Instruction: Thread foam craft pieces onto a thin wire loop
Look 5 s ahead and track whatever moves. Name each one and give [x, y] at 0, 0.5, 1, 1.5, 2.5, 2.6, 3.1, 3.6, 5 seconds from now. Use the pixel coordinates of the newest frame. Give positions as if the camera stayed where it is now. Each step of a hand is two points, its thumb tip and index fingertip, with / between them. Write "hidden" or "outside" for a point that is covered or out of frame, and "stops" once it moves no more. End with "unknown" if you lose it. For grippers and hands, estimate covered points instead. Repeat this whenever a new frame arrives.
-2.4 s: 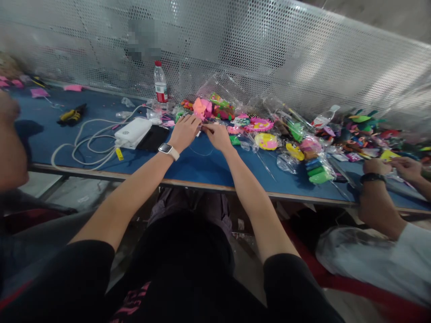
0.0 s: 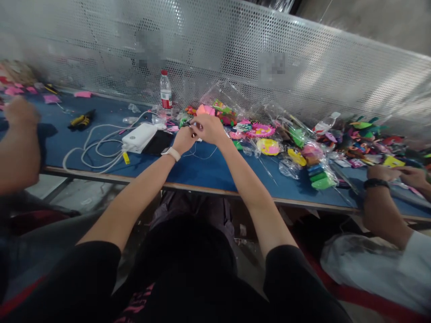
right hand: [190, 125]/[187, 125] [201, 132]/[198, 133] [201, 129]/[198, 130] [203, 127]/[199, 128] [200, 131]/[197, 132] [200, 132]/[196, 132] [200, 131]/[196, 132] [201, 133]/[195, 134] [203, 129]/[198, 128]

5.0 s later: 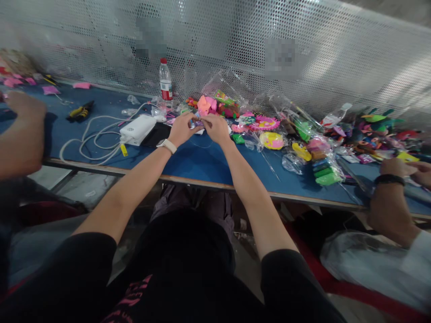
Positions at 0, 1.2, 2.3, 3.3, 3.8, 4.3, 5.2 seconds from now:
left hand: [200, 125]/[198, 123] [197, 120]/[196, 124] [195, 116]/[195, 125] unknown
right hand: [203, 121]/[197, 120] [202, 121]/[196, 121] [196, 121]/[197, 128] [197, 125]/[196, 131] [200, 125]/[198, 127] [201, 130]/[199, 133] [202, 130]/[199, 133]

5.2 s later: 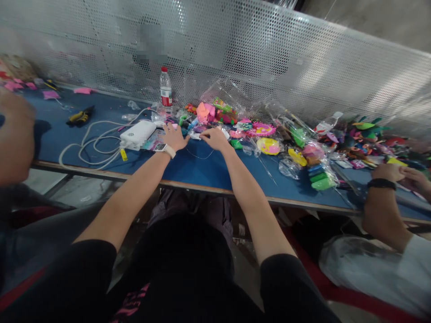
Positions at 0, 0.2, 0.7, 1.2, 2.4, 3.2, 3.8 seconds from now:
left hand: [189, 137]/[179, 128] [189, 137]/[181, 128] [194, 137]/[196, 138] [195, 133]/[199, 136] [197, 131]/[200, 131] [199, 130]/[197, 129] [194, 128]/[192, 135]
right hand: [201, 136]/[198, 139] [200, 136]/[198, 139] [201, 136]/[199, 138] [201, 138]/[197, 140] [201, 130]/[198, 132] [202, 127]/[199, 128] [198, 130]/[194, 132]

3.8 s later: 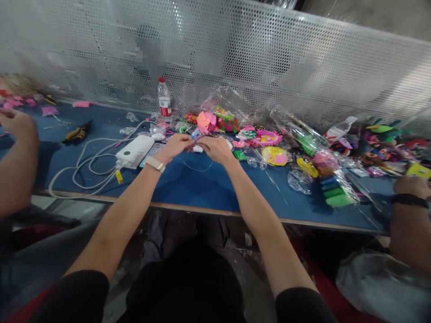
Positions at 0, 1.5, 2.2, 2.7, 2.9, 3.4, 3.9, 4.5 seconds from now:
thin wire loop: [199, 161] [204, 169] [208, 165] [208, 166] [207, 166] [206, 166] [207, 166] [211, 166]
left hand: [194, 142]/[193, 149] [205, 151]/[199, 159] [208, 148]/[205, 152] [210, 157]/[201, 154] [209, 152]/[202, 145] [208, 143]/[202, 153] [205, 151]/[205, 151] [207, 151]/[203, 156]
right hand: [198, 144]/[195, 145] [206, 152]/[203, 155] [214, 146]/[206, 146] [210, 146]/[204, 145] [210, 146]/[204, 145] [212, 147]/[204, 148] [209, 150]/[206, 151] [208, 149]/[204, 151]

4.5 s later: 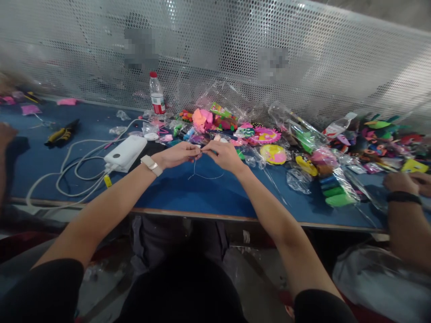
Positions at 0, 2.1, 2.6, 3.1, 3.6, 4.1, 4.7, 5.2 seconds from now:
thin wire loop: [208, 168] [200, 164] [201, 165] [204, 169] [209, 166] stops

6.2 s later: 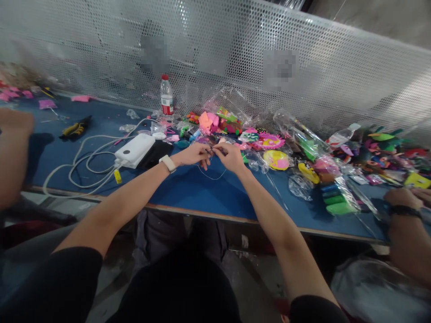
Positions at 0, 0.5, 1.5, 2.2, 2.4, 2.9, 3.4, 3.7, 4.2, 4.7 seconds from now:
thin wire loop: [212, 169] [212, 168] [210, 168] [209, 168] [211, 166] [213, 163] stops
left hand: [215, 158]/[212, 158] [217, 158]/[212, 150] [214, 145]/[208, 151] [212, 145]/[207, 150] [213, 143]/[208, 149] [214, 145]/[209, 150] [198, 127]/[193, 125] [210, 147]/[214, 148] [211, 144]/[213, 145] [212, 150]/[209, 146]

